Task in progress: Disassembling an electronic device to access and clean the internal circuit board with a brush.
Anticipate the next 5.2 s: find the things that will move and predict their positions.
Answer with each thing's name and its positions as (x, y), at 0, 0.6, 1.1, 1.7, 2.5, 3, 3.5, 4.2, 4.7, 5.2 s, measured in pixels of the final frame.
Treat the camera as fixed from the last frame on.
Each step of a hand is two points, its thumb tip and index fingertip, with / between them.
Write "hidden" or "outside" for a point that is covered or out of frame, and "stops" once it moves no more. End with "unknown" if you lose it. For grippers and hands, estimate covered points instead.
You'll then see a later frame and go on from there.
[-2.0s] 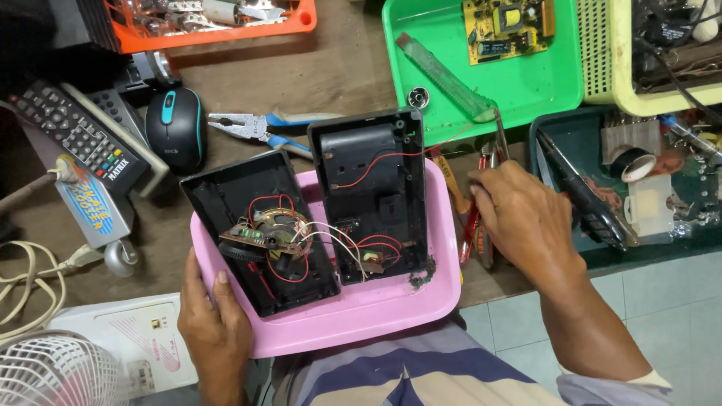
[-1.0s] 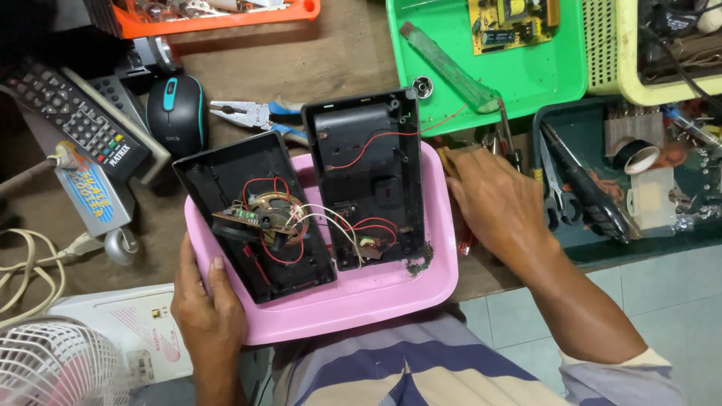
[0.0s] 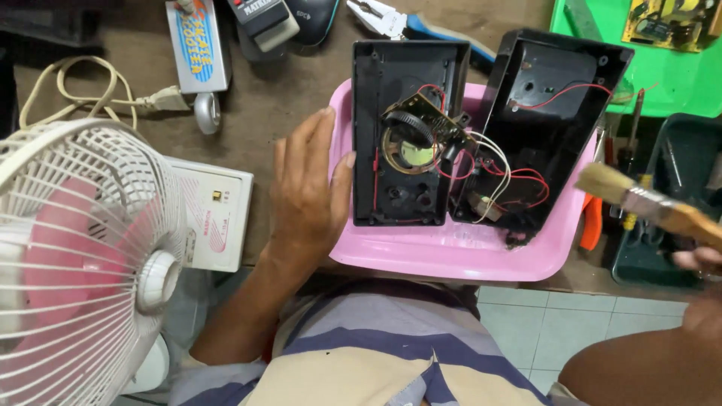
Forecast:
wooden paintbrush with red handle tip: (568, 185) (447, 248) (457, 221) (476, 213) (438, 229) (425, 227) (417, 227) (424, 225) (425, 253) (494, 235)
left hand: (348, 155)/(329, 112) (395, 131)/(371, 71) (384, 126)/(370, 73) (379, 125)/(370, 76) (388, 126)/(371, 76) (387, 125)/(369, 76) (370, 121)/(368, 77) (360, 119)/(365, 73) stops

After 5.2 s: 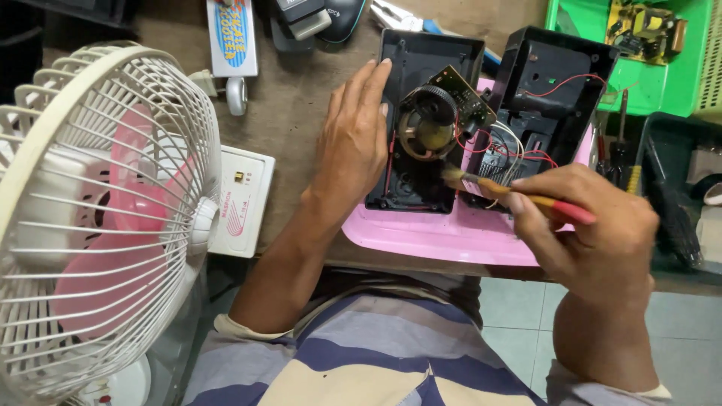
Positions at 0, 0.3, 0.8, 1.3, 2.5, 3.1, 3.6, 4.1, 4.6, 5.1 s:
wooden paintbrush with red handle tip: (513, 196) (511, 202) (469, 231) (472, 209) (514, 232) (560, 297) (457, 218) (556, 296) (501, 219) (457, 247)
left hand: (378, 108)/(386, 63) (376, 109)/(385, 64) (377, 110)/(386, 64) (377, 110)/(386, 64) (379, 112)/(384, 65) (385, 170)/(379, 138) (373, 167)/(381, 126) (393, 160)/(385, 119) (431, 139)/(433, 62) (431, 130)/(428, 73)
right hand: (510, 193)/(514, 187) (512, 202)/(517, 195) (472, 224)/(477, 221) (474, 206)/(471, 202) (529, 231)/(524, 223) (557, 250)/(538, 265) (454, 234)/(454, 214) (544, 247)/(526, 231) (492, 247)/(509, 217) (452, 266)/(463, 237)

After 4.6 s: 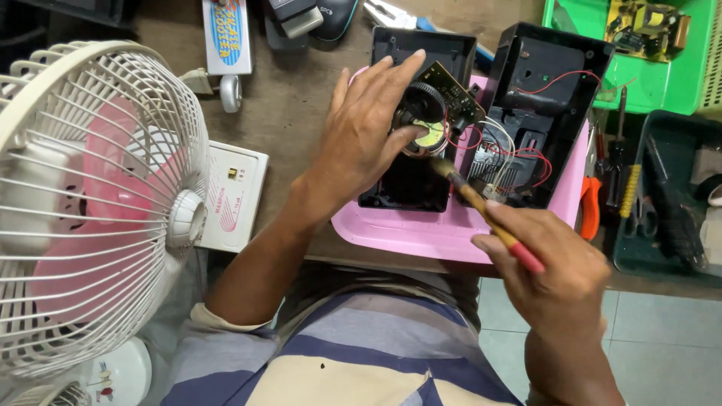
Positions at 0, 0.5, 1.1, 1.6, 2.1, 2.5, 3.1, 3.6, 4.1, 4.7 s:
wooden paintbrush with red handle tip: (485, 212) (441, 240) (453, 212) (455, 211) (457, 220) (515, 217) (498, 190) (512, 200) (480, 219) (450, 225)
left hand: (421, 133)/(419, 55) (421, 125)/(415, 66) (421, 125)/(415, 68) (421, 104)/(426, 58) (438, 71)/(435, 45) (436, 85)/(434, 60) (438, 88)/(442, 91) stops
right hand: (475, 240)/(493, 210) (436, 259)/(446, 230) (457, 213)/(458, 209) (459, 232)/(468, 214) (458, 234)/(470, 224) (525, 237)/(541, 226) (506, 202)/(519, 194) (510, 222)/(526, 215) (477, 237)/(492, 229) (452, 254)/(460, 240)

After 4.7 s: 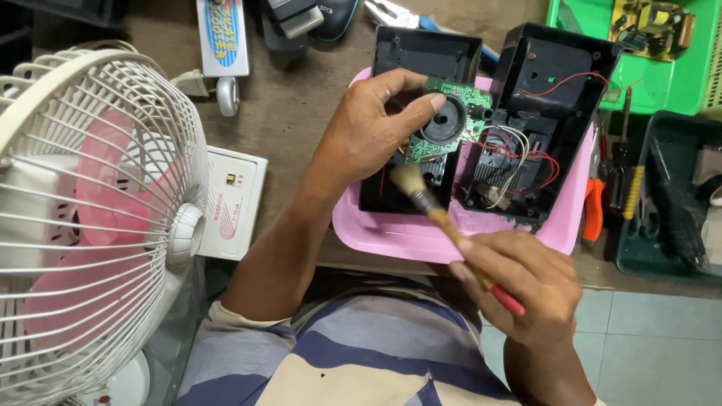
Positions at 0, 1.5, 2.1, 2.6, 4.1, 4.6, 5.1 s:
wooden paintbrush with red handle tip: (455, 236) (706, 200) (668, 200) (499, 229) (464, 212) (489, 259) (651, 187)
circuit board with black dial and wires: (448, 116) (457, 106) stops
left hand: (441, 100)/(442, 99) (438, 103)/(446, 82) stops
right hand: (458, 265)/(466, 252) (685, 217)/(708, 207) (655, 214)/(673, 204) (480, 258)/(482, 233) (444, 250)/(447, 229) (489, 292)/(491, 269) (644, 208)/(655, 195)

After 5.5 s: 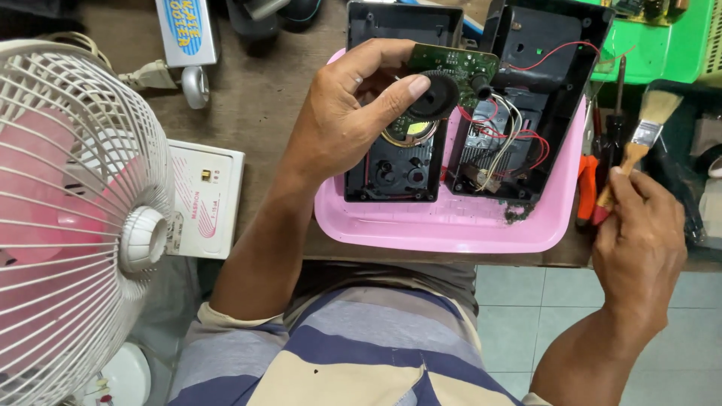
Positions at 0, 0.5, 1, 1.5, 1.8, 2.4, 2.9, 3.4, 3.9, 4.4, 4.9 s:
circuit board with black dial and wires: (446, 86) (442, 87) (443, 88) (444, 89) (442, 90) (441, 90) (444, 91) (446, 100) (452, 95) (459, 108) (470, 106)
left hand: (423, 83)/(430, 54) (421, 85)/(428, 57) (422, 86)/(430, 58) (421, 87)/(428, 59) (422, 88)/(428, 61) (420, 90)/(425, 63) (421, 92)/(429, 65) (426, 103)/(433, 75) (414, 87)/(433, 62) (434, 114)/(443, 76) (437, 118)/(448, 76)
right hand: (621, 208)/(618, 170) (593, 192)/(600, 184) (446, 252)/(451, 246) (433, 239)/(441, 237) (435, 198)/(440, 192) (411, 157)/(421, 161) (473, 137)/(514, 73) (479, 120)/(500, 70) (494, 98)/(496, 64) (504, 110)/(500, 73) (505, 121)/(512, 87)

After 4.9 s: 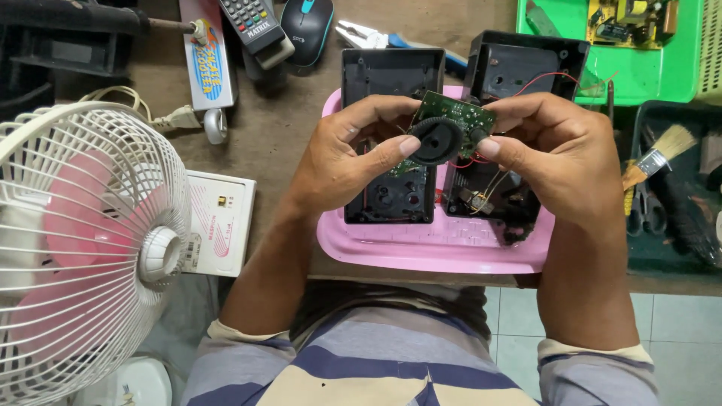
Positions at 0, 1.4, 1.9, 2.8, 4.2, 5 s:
circuit board with black dial and wires: (447, 132) (426, 151) (436, 166) (416, 174) (412, 188) (411, 186)
left hand: (413, 144)/(422, 107) (416, 138)/(405, 79) (426, 155)/(439, 93) (424, 149)/(434, 98) (426, 151)/(429, 142) (421, 146)/(426, 144)
right hand: (482, 144)/(488, 114) (450, 201)/(468, 165) (475, 141)/(471, 132) (527, 119)/(522, 101) (505, 129)/(504, 123) (500, 145)/(486, 118)

